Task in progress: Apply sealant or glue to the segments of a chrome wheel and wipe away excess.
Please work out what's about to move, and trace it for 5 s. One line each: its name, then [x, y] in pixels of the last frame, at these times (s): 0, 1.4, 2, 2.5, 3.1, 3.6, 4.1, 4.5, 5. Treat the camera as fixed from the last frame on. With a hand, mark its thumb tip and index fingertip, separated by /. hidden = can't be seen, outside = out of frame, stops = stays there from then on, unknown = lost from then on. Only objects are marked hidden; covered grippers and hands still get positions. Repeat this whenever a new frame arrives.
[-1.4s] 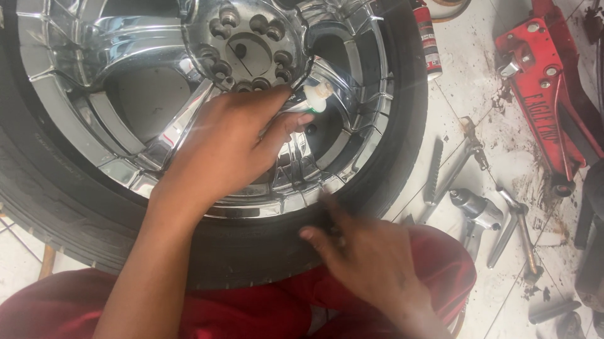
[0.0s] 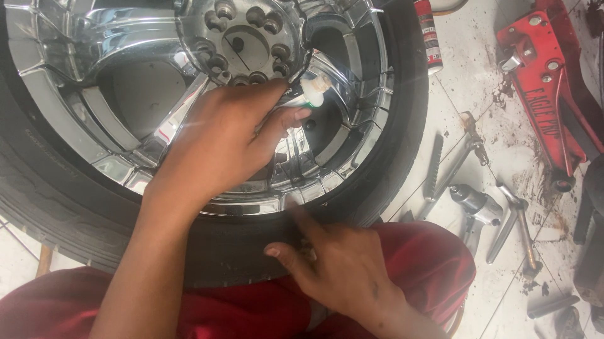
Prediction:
green and silver tube with white nozzle: [296, 97] [296, 99] [297, 102] [293, 100] [296, 91] [298, 95] [280, 94] [277, 94] [282, 97]
small dirty rag: [308, 250] [349, 227] [308, 243] [334, 228] [302, 191] [300, 203] [312, 201] [289, 210] [338, 196]
left hand: [306, 113]/[275, 107] [305, 117]/[277, 111] [303, 118]/[280, 112] [302, 117]/[283, 109] [303, 108]/[284, 90] [303, 112]/[278, 107] [291, 110]/[264, 107] [287, 111]/[265, 102] [291, 114]/[262, 112]
right hand: [272, 252]/[292, 199] [319, 218]/[342, 179] [274, 240]/[301, 195] [303, 220]/[314, 177] [306, 203]/[304, 192] [299, 214]/[300, 208] [307, 203]/[314, 196] [281, 209]/[291, 198] [323, 189]/[334, 186]

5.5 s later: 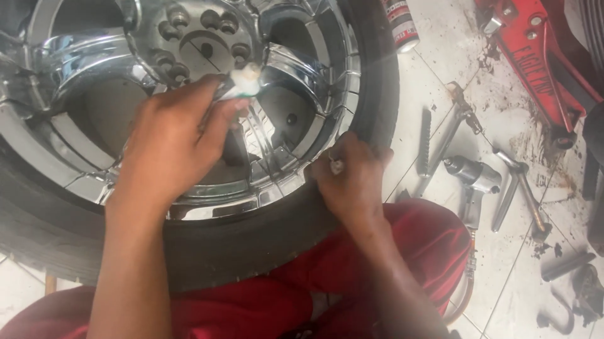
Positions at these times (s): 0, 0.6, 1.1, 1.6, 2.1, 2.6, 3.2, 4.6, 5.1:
green and silver tube with white nozzle: [231, 89] [259, 99] [250, 98] [237, 85] [249, 88] [271, 88] [282, 103] stops
small dirty rag: [335, 166] [261, 220] [259, 212] [266, 196] [277, 192] [285, 184] [257, 206] [327, 167] [286, 195]
left hand: [242, 102]/[220, 100] [267, 113]/[250, 108] [260, 111]/[239, 105] [244, 98]/[223, 95] [253, 100]/[237, 80] [269, 100]/[256, 92] [274, 114]/[263, 107] [270, 115]/[256, 113] [275, 118]/[256, 114]
right hand: [317, 161]/[329, 159] [257, 210]/[263, 205] [251, 211]/[257, 204] [257, 207]/[259, 185] [287, 193]/[274, 189] [298, 188]/[284, 188] [272, 213]/[262, 213] [317, 161]/[322, 157] [288, 189]/[291, 185]

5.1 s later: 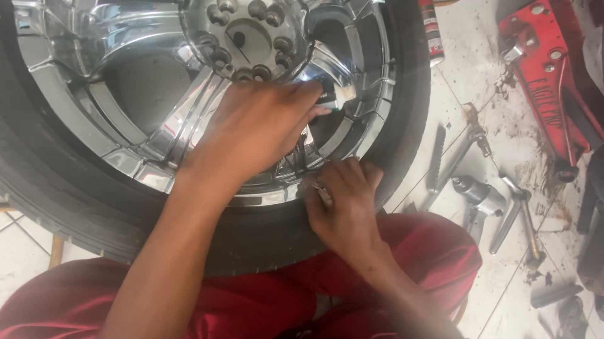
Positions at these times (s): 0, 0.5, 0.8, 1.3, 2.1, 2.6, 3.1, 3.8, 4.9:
green and silver tube with white nozzle: [327, 97] [323, 95] [318, 92] [317, 95] [319, 95] [309, 96] [313, 91] [305, 97] [303, 80]
small dirty rag: [316, 189] [359, 165] [359, 167] [382, 127] [390, 15] [396, 65] [382, 9] hidden [350, 158]
left hand: [323, 110]/[302, 105] [323, 106]/[303, 98] [319, 103]/[293, 100] [312, 106]/[295, 100] [316, 110]/[306, 93] [309, 109]/[293, 98] [311, 106]/[299, 94] [307, 110]/[290, 100] [304, 94]/[290, 76]
right hand: [318, 183]/[323, 179] [358, 160]/[355, 154] [355, 168]/[354, 160] [384, 128]/[381, 122] [387, 9]/[396, 4] [392, 64]/[402, 63] [380, 6]/[392, 8] [364, 104]/[367, 94] [361, 175]/[348, 156]

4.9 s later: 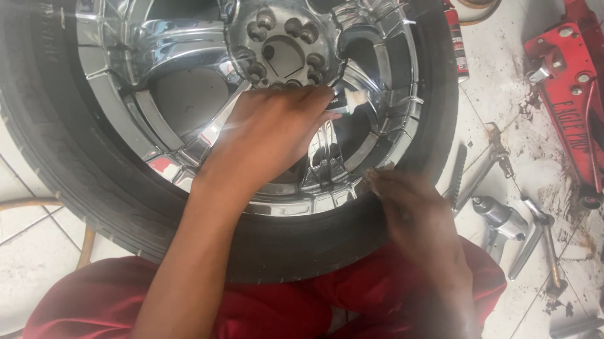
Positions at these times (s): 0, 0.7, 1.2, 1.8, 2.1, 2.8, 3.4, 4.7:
green and silver tube with white nozzle: [337, 103] [297, 52] [224, 60] [236, 55] [250, 54] [256, 46] [259, 44] [337, 95]
small dirty rag: [374, 179] [268, 212] [287, 207] [296, 197] [275, 208] [253, 211] [239, 207] [363, 196]
left hand: [337, 116]/[323, 98] [302, 68]/[290, 56] [215, 19]/[231, 22] [225, 27]/[242, 18] [241, 39]/[254, 25] [269, 37]/[260, 22] [274, 43]/[264, 29] [348, 105]/[328, 93]
right hand: [384, 197]/[372, 178] [290, 223]/[267, 214] [301, 219]/[284, 208] [315, 201]/[297, 194] [297, 229]/[273, 214] [275, 219]/[252, 209] [267, 218]/[243, 209] [366, 194]/[364, 181]

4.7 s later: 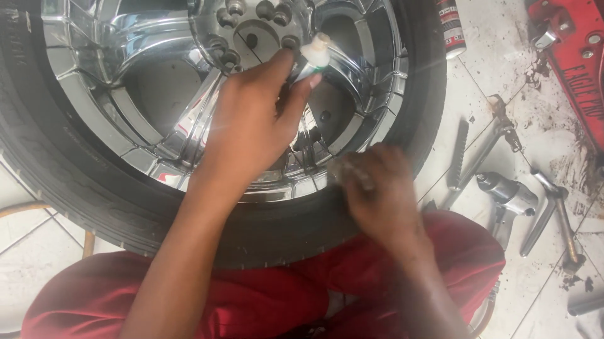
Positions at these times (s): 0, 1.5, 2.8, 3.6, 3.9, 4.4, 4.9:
small dirty rag: [347, 174] [326, 200] [314, 179] [314, 198] [321, 199] [315, 205] [309, 204]
left hand: [315, 78]/[294, 67] [304, 75]/[289, 45] [304, 74]/[284, 63] [300, 76]/[282, 48] [301, 78]/[285, 48] stops
right hand: [350, 172]/[347, 159] [316, 210]/[310, 187] [301, 182]/[305, 167] [301, 202]/[303, 189] [309, 204]/[307, 191] [301, 205]/[302, 197] [297, 209]/[292, 198]

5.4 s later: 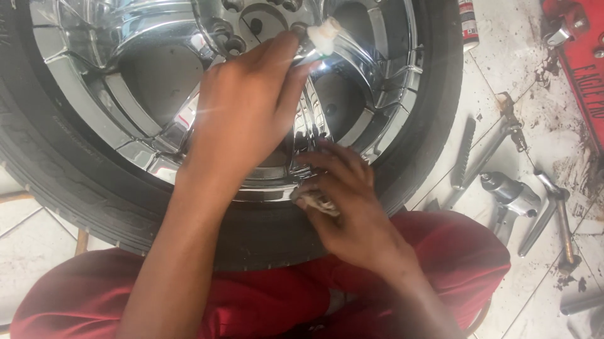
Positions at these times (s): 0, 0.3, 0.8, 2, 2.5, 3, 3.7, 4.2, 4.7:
green and silver tube with white nozzle: [308, 51] [308, 52] [305, 50] [300, 53] [299, 52] [295, 48] [294, 53] [306, 47] [307, 47]
small dirty rag: [316, 201] [356, 181] [372, 171] [360, 162] [379, 153] [355, 165] [292, 196] [264, 191] [270, 198]
left hand: [306, 66]/[293, 39] [312, 66]/[294, 37] [310, 63]/[286, 57] [302, 67]/[287, 43] [300, 68]/[286, 41] [301, 63]/[285, 36] [300, 65]/[279, 44] [304, 64]/[284, 47] [308, 64]/[289, 45]
right hand: [304, 207]/[302, 195] [348, 178]/[343, 175] [360, 164]/[370, 152] [369, 169]/[358, 140] [374, 155]/[397, 143] [337, 170]/[341, 171] [289, 199]/[295, 190] [295, 198]/[265, 178] [308, 210]/[283, 197]

